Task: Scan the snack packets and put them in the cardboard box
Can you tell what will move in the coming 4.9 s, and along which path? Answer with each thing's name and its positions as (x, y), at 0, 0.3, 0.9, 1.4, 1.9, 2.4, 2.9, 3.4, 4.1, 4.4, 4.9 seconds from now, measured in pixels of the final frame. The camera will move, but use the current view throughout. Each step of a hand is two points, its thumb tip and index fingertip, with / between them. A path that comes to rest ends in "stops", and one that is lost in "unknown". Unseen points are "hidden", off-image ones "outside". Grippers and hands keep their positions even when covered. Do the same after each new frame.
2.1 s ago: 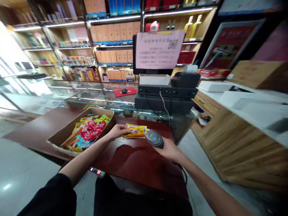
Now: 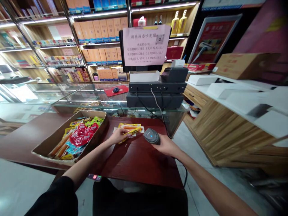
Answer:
gray barcode scanner: (153, 137) (151, 138) (151, 138) (148, 136) (116, 136) (108, 137) (144, 135) (154, 139) (153, 138) (145, 136) (111, 138)
long yellow snack packet: hidden (132, 135) (130, 127) (127, 128) (41, 122) (59, 139) hidden hidden hidden hidden hidden
long yellow snack packet: hidden hidden hidden hidden hidden (125, 132) (125, 132) (130, 134) (131, 136) (121, 133) (50, 132)
right hand: (153, 144)/(150, 138) (152, 145)/(149, 139) (152, 145)/(149, 139) (148, 143)/(146, 138) (117, 141)/(112, 133) (111, 143)/(108, 140) (145, 141)/(142, 136) (156, 146)/(152, 140) (154, 145)/(150, 139) (146, 143)/(143, 138) (113, 144)/(109, 141)

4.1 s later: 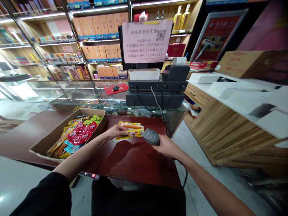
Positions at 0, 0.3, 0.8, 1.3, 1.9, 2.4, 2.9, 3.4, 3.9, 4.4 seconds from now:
gray barcode scanner: (152, 137) (144, 136) (109, 138) (112, 137) (152, 137) (165, 142) (160, 142) (158, 142) (136, 135) (102, 141)
long yellow snack packet: (130, 135) (119, 132) (47, 131) (56, 144) hidden hidden hidden hidden hidden hidden
long yellow snack packet: (132, 127) (132, 127) (132, 127) (132, 127) (132, 127) (135, 127) (137, 133) (136, 135) (105, 123) (54, 138)
left hand: (129, 134)/(129, 133) (119, 131)/(119, 131) (50, 133)/(52, 133) (70, 127)/(72, 127) (115, 122)/(115, 122) (130, 128)/(133, 126) (134, 134)/(133, 135) (133, 136)/(133, 136) (99, 127)/(102, 126) (53, 134)/(57, 133)
right hand: (152, 145)/(149, 139) (144, 143)/(142, 137) (111, 143)/(107, 141) (116, 143)/(112, 138) (154, 144)/(151, 139) (166, 149)/(164, 144) (162, 150)/(158, 143) (159, 150)/(154, 142) (137, 142)/(133, 136) (104, 146)/(99, 143)

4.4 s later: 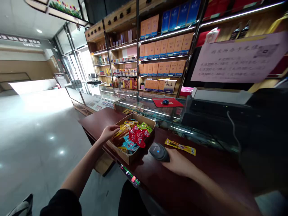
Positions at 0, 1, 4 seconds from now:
gray barcode scanner: (160, 153) (241, 200) outside
shallow cardboard box: (131, 136) (131, 136) (197, 165)
left hand: (121, 129)/(121, 128) (176, 148)/(172, 141) (148, 148)/(144, 135)
right hand: (162, 160)/(156, 154) (244, 213)/(234, 198) outside

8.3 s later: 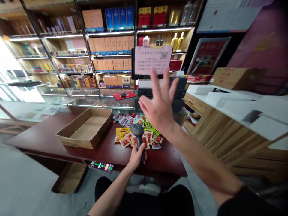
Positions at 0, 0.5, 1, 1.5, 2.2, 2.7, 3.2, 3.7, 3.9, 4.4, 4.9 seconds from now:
gray barcode scanner: (138, 134) (149, 129) (168, 135) (162, 139) (163, 139) (163, 140) (165, 139) (166, 141) (169, 139) (160, 122) (148, 126)
shallow cardboard box: (86, 127) (86, 127) (86, 127) (86, 127) (91, 125) (100, 128) (98, 130) stops
small yellow snack packet: hidden hidden hidden hidden hidden hidden hidden hidden hidden (143, 128) (135, 115)
left hand: (145, 143)/(144, 149) (157, 145)/(153, 146) (148, 152)/(148, 142) (133, 137)/(132, 127) (110, 126)/(109, 126) (118, 131)/(117, 131) (141, 141)/(142, 140) (147, 146)/(149, 137) (148, 147)/(150, 136) (143, 137)/(145, 132) (137, 117)/(135, 115)
right hand: (141, 103)/(137, 98) (150, 130)/(152, 123) (160, 138)/(160, 139) (156, 142)/(158, 145) (157, 142)/(158, 144) (157, 144)/(158, 146) (159, 142)/(158, 142) (161, 145)/(160, 146) (162, 143)/(162, 145) (158, 128)/(156, 124) (146, 132)/(145, 131)

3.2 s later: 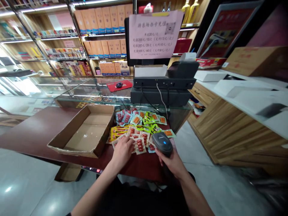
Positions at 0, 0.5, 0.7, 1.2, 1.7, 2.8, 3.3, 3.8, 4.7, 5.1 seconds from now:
gray barcode scanner: (163, 145) (164, 149) (167, 148) (157, 126) (143, 129) (133, 123) (125, 119) (129, 120) (144, 124) (152, 136)
small yellow snack packet: hidden hidden hidden (136, 130) (127, 115) (109, 111) (109, 115) (107, 119) (106, 121) (107, 121)
left hand: (134, 145)/(135, 143) (142, 150)/(144, 139) (143, 151)/(145, 138) (136, 140)/(140, 134) (130, 117)/(128, 114) (109, 110)/(108, 110) (110, 113)/(107, 114) (110, 117)/(106, 118) (109, 118)/(105, 119) (133, 147)/(132, 139)
right hand: (154, 149)/(155, 148) (156, 154)/(156, 154) (158, 154)/(159, 154) (153, 135)/(151, 129) (140, 137)/(139, 135) (129, 131)/(132, 133) (122, 127)/(124, 128) (125, 127)/(128, 129) (137, 132)/(141, 136) (146, 143)/(149, 147)

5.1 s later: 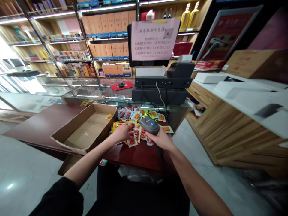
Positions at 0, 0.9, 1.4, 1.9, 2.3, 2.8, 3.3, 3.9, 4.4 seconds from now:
gray barcode scanner: (150, 127) (139, 112) (136, 112) (128, 111) (129, 110) (127, 111) (130, 109) (146, 104) (150, 102)
small yellow snack packet: hidden (122, 108) (122, 104) (115, 101) (116, 102) (105, 117) (107, 119) (110, 117) (110, 117)
left hand: (133, 138)/(132, 132) (121, 107)/(121, 108) (121, 104)/(120, 105) (115, 101)/(115, 101) (115, 101)/(116, 101) (107, 115)/(102, 116) (107, 119)/(104, 119) (133, 128)/(135, 124) (133, 134)/(136, 125)
right hand: (145, 133)/(148, 137) (139, 120)/(136, 115) (136, 119)/(134, 115) (129, 117)/(126, 113) (130, 117)/(127, 113) (123, 119)/(125, 119) (126, 116)/(128, 117) (143, 112)/(145, 114) (148, 112)/(150, 113)

